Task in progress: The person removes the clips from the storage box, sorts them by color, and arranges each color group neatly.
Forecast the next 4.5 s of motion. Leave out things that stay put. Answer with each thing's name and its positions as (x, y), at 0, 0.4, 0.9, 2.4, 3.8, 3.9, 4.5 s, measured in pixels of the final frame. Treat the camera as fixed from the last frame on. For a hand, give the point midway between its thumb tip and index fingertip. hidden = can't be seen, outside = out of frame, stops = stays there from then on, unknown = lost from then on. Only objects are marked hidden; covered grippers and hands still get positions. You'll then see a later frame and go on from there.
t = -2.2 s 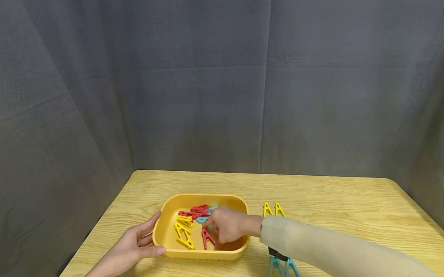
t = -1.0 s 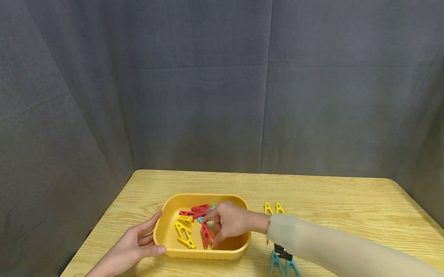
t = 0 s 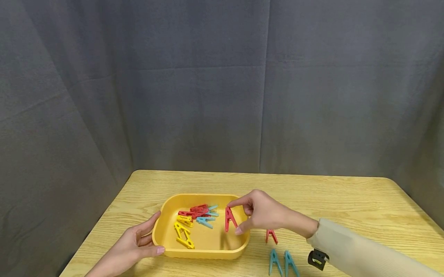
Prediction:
red clothespin: (230, 219) (247, 219) (269, 224) (284, 231) stops
right hand: (231, 215) (248, 215) (269, 218) (284, 226) (282, 219) (279, 215) (232, 214)

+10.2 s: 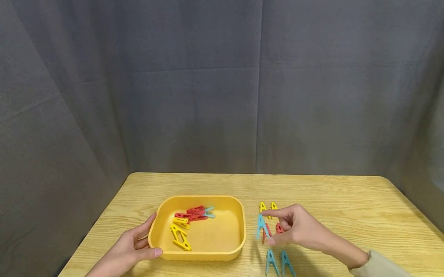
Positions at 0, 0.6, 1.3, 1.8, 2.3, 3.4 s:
light blue clothespin: (262, 225) (302, 253) (301, 261) stops
right hand: (262, 222) (300, 244) (300, 253) (301, 255) (303, 246) (225, 220)

